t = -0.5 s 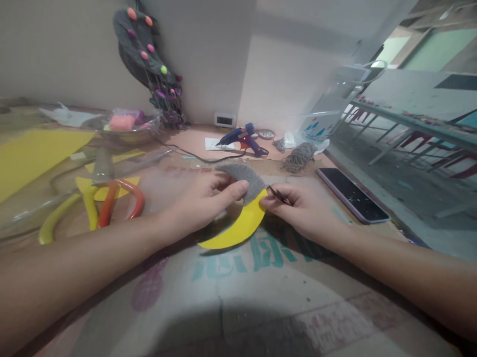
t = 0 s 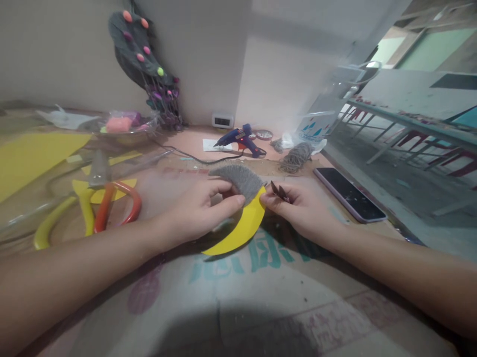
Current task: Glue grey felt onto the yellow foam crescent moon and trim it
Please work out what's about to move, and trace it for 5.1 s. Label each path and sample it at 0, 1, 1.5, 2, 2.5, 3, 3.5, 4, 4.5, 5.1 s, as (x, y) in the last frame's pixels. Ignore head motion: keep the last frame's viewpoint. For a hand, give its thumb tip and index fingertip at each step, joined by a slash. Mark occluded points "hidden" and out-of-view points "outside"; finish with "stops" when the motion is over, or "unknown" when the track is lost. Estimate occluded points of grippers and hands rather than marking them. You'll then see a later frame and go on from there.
yellow crescent moon half wrapped in grey yarn: (253, 201) (254, 200) (251, 202) (257, 200) (257, 207) (242, 211) (244, 210) (244, 210) (244, 210) (244, 198)
small dark thread snips: (279, 192) (280, 191) (275, 195) (279, 188) (270, 193) (269, 198) (272, 200) (273, 199) (273, 199) (267, 195)
left hand: (244, 198)/(235, 214) (246, 189)/(237, 207) (244, 184)/(235, 207) (254, 203)/(253, 200) (247, 197)/(252, 184) (247, 189)/(247, 192) (253, 200)/(253, 202) (251, 201)/(254, 205) (252, 201)/(255, 204) (247, 192)/(253, 189)
right hand: (258, 196)/(266, 210) (259, 195)/(263, 206) (254, 199)/(264, 213) (258, 191)/(261, 203) (252, 198)/(261, 208) (250, 209)/(256, 212) (253, 207)/(259, 215) (253, 206)/(256, 214) (253, 208)/(260, 215) (251, 204)/(250, 211)

